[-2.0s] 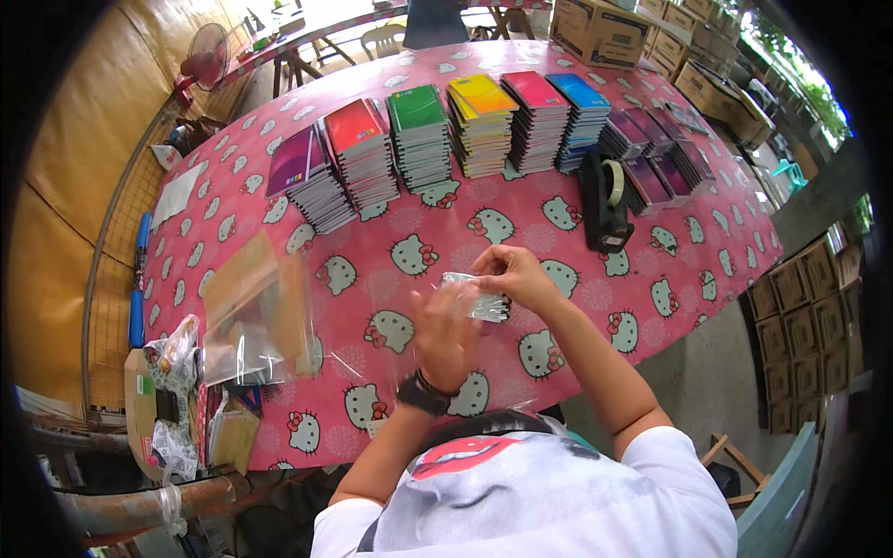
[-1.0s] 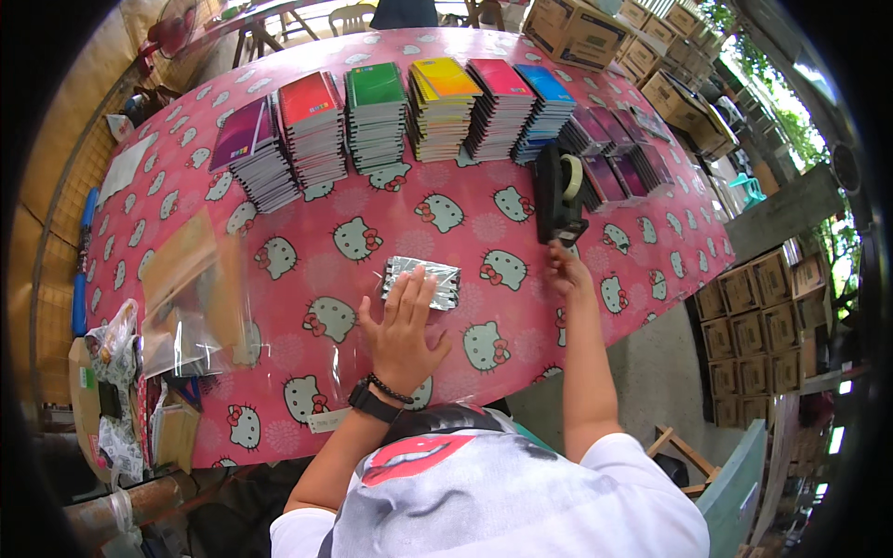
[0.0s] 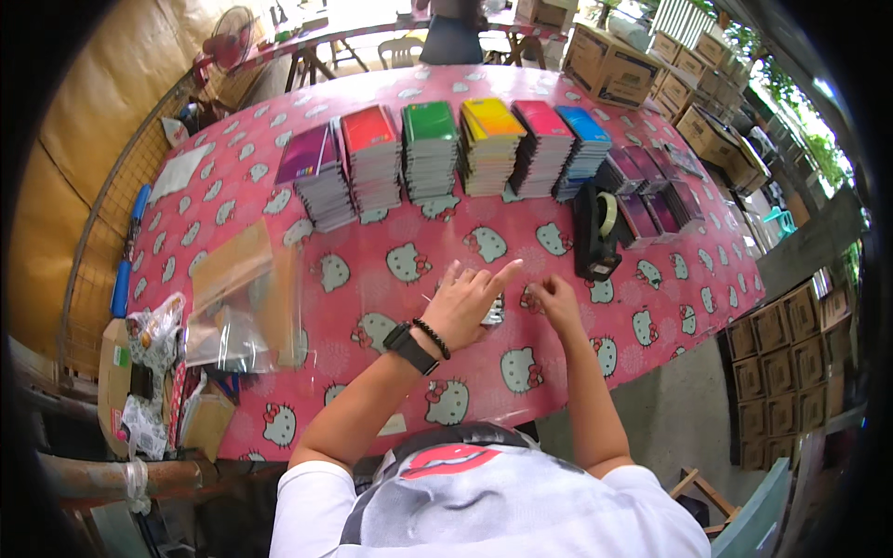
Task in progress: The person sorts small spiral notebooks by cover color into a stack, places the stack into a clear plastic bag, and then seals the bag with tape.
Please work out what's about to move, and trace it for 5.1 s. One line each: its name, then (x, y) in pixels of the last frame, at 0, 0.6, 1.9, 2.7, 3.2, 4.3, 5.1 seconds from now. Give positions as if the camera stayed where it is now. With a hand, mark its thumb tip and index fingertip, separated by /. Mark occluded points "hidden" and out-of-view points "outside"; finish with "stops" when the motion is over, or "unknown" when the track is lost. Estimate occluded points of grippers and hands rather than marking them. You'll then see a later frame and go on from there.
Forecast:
plastic-wrapped notebook bundle: (487, 308) (467, 319) (462, 318) (471, 317) (468, 315) (464, 319) (467, 326)
left hand: (485, 330)/(507, 263) (467, 282)/(431, 228) (426, 353)/(461, 325) (436, 357)/(469, 324) (433, 362)/(463, 321) (443, 301)/(440, 293) (460, 347)/(462, 302)
right hand: (526, 285)/(530, 290) (497, 289)/(497, 268) (583, 237)/(576, 227) (583, 270)/(580, 276) (488, 312)/(505, 291) (472, 280)/(471, 274) (477, 346)/(467, 312)

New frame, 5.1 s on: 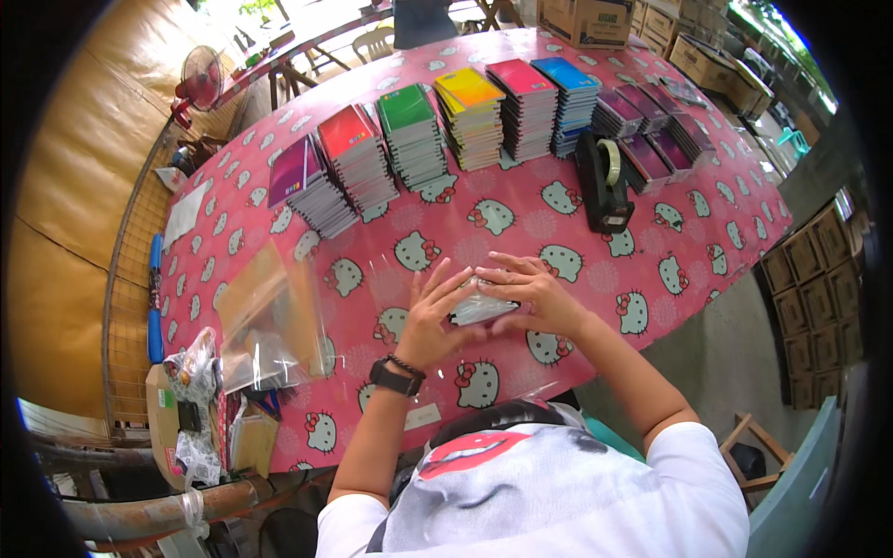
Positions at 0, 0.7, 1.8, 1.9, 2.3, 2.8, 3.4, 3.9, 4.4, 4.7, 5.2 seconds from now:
plastic-wrapped notebook bundle: (483, 306) (464, 298) (470, 293) (471, 294) (473, 294) (492, 300) (668, 205) (697, 144) (647, 134) stops
clear plastic wrapping sheet: hidden hidden hidden hidden hidden hidden hidden (486, 322) (435, 317) (444, 318) (489, 299)
left hand: (480, 328)/(475, 282) (459, 282)/(440, 248) (493, 345)/(492, 299) (494, 348)/(492, 300) (492, 349)/(494, 294) (486, 341)/(500, 288) (527, 252)/(508, 215) (417, 297)/(411, 275) (437, 355)/(421, 325) (436, 336)/(425, 324) (480, 327)/(457, 288)
right hand: (497, 324)/(482, 291) (475, 285)/(483, 274) (612, 232)/(611, 238) (579, 234)/(580, 243) (481, 287)/(504, 269) (477, 289)/(498, 297) (659, 248)/(644, 235) (693, 170)/(690, 184) (646, 160)/(651, 151) (481, 300)/(476, 279) (507, 275)/(506, 276)

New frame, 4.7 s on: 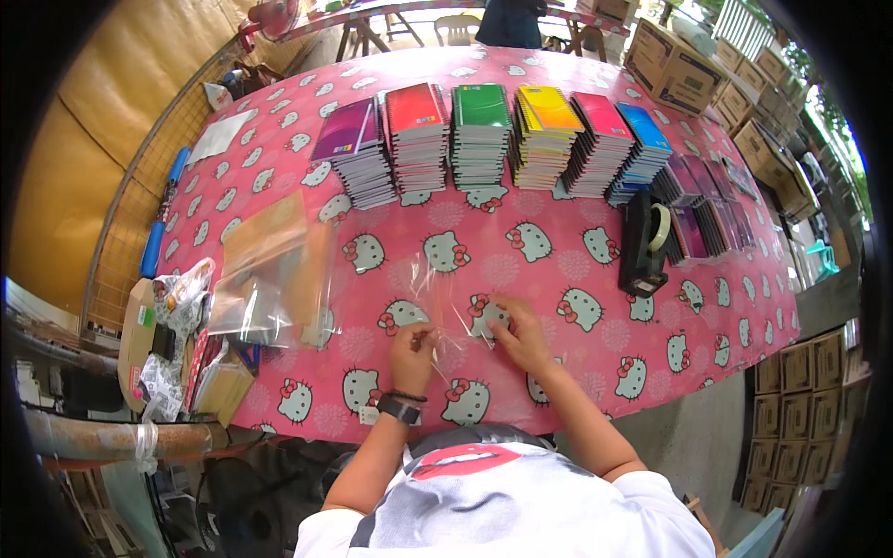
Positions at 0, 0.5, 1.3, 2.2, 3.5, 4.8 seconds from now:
clear plastic wrapping sheet: (453, 328) (503, 321) (448, 320) (440, 353) stops
purple spiral notebook: (345, 128) (345, 128) (345, 128) (435, 304) (423, 305) (428, 308)
red spiral notebook: (414, 106) (414, 106) (414, 106) (409, 114) (452, 311) (444, 317)
purple spiral notebook: hidden hidden hidden (354, 125) (354, 125) (472, 312)
left hand: (437, 341)/(430, 325) (484, 345)/(474, 301) (449, 337)/(441, 294) (418, 301)/(420, 290) (439, 313)/(439, 308) (445, 319)/(439, 309)
right hand: (494, 320)/(495, 298) (525, 303)/(523, 302) (451, 231)/(445, 201) (421, 144)/(414, 121) (476, 131)/(463, 112) (493, 281)/(488, 280)

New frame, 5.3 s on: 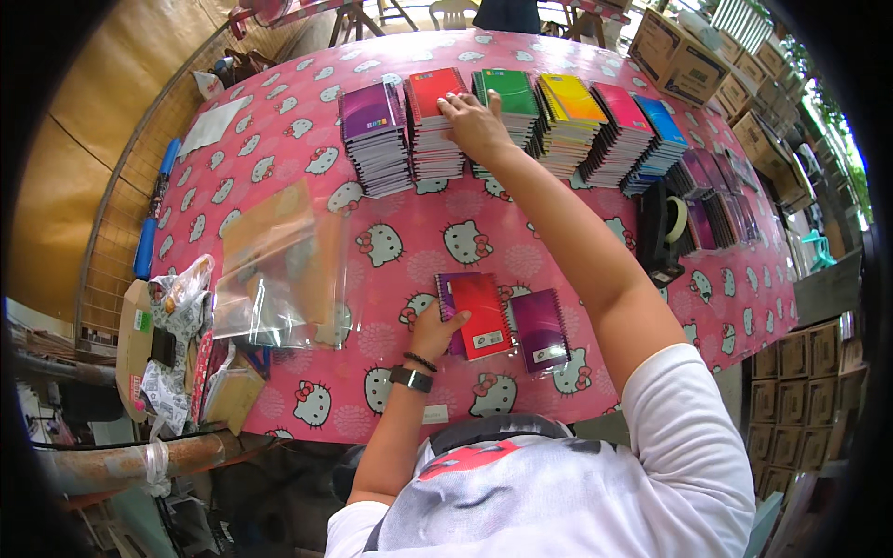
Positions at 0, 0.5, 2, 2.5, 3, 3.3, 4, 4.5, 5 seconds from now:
red spiral notebook: (479, 315) (488, 346) (481, 353) (482, 355) (483, 354) (484, 356) hidden hidden hidden
purple spiral notebook: (539, 331) (539, 331) (477, 308) (479, 308) (473, 316) (497, 282) (511, 304) hidden hidden
red spiral notebook: (435, 93) (477, 298) (452, 306) (449, 305) (451, 320) hidden hidden hidden hidden
green spiral notebook: (508, 92) (508, 92) (508, 92) (499, 88) (481, 250) (473, 312) (477, 312) (456, 349) (460, 350)
yellow spiral notebooks: (572, 99) (572, 99) (572, 99) (572, 99) (572, 99) (572, 99) (562, 92) (472, 307) (478, 311)
left hand: (467, 311)/(457, 303) (453, 298)/(452, 297) (463, 312)/(455, 299) (461, 311)/(453, 299) (454, 300)/(452, 290) (467, 310)/(454, 296) (466, 311)/(453, 298) (455, 308)/(446, 288) (463, 311)/(448, 297)
right hand: (449, 115)/(449, 98) (501, 313)/(512, 286) (504, 134)/(508, 109) (491, 114)/(482, 101) (522, 253)/(521, 230) (505, 308)/(511, 299) (569, 104)/(570, 93) (505, 328)/(508, 320) (600, 133)/(598, 115)

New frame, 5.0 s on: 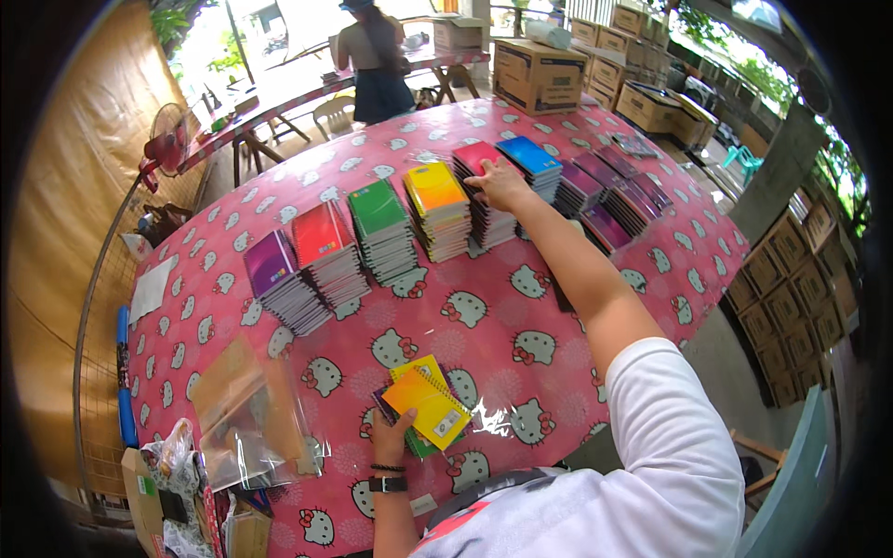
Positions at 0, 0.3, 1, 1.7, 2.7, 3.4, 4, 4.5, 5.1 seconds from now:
yellow spiral notebooks: (426, 405) (424, 404) (412, 413) (416, 410) (428, 412) (430, 407) (395, 399) (455, 423) (456, 427)
pink spiral notebook: (479, 158) (479, 158) (479, 158) (479, 158) (483, 161) (423, 308) (436, 410) (421, 420) (419, 424)
left hand: (411, 409)/(396, 401) (408, 409)/(395, 400) (400, 417)/(382, 399) (429, 421)/(387, 400) (406, 404)/(403, 406) (385, 396)/(403, 396) (410, 407)/(401, 396) (405, 416)/(399, 404) (404, 420)/(396, 408)
right hand: (475, 195)/(467, 178) (465, 192)/(465, 172) (443, 278)/(448, 235) (432, 419)/(417, 374) (498, 172)/(520, 159) (459, 306)/(461, 292) (445, 394)/(446, 389) (513, 138)/(518, 131) (534, 157)/(547, 149)

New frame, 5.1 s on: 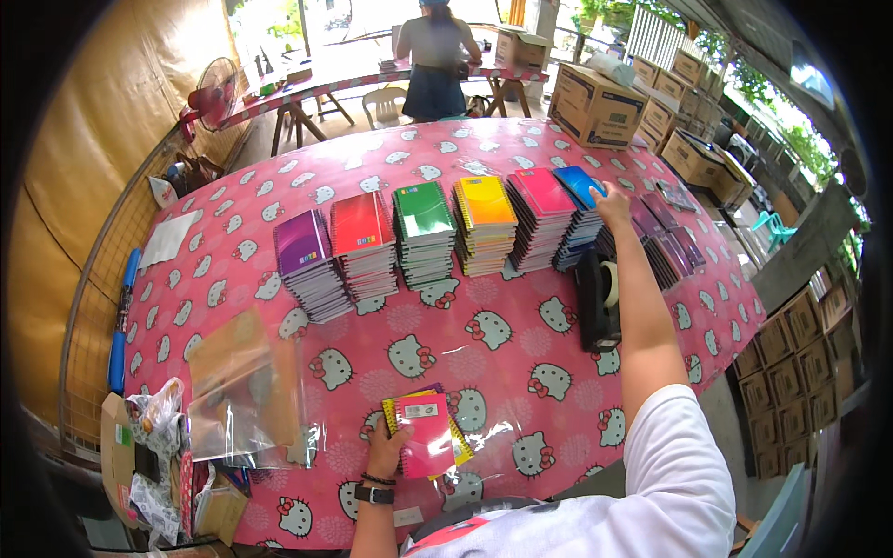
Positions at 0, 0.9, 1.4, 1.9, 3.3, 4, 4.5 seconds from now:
clear plastic wrapping sheet: (472, 421) (472, 421) (472, 421) (472, 421) (461, 445) (458, 428) (463, 418)
blue spiral notebook: (579, 186) (583, 188) (456, 383) (461, 414) (424, 407) stops
left hand: (410, 428)/(403, 413) (403, 419)/(400, 408) (407, 413)/(406, 404) (438, 446)/(403, 401) (422, 414)/(410, 406) (373, 433)/(350, 411) (401, 429)/(387, 403)
right hand: (588, 190)/(602, 185) (590, 200)/(612, 200) (488, 409)/(477, 408) (465, 430)/(460, 389) (481, 436)/(455, 393) (502, 410)/(502, 372) (514, 412)/(513, 403)

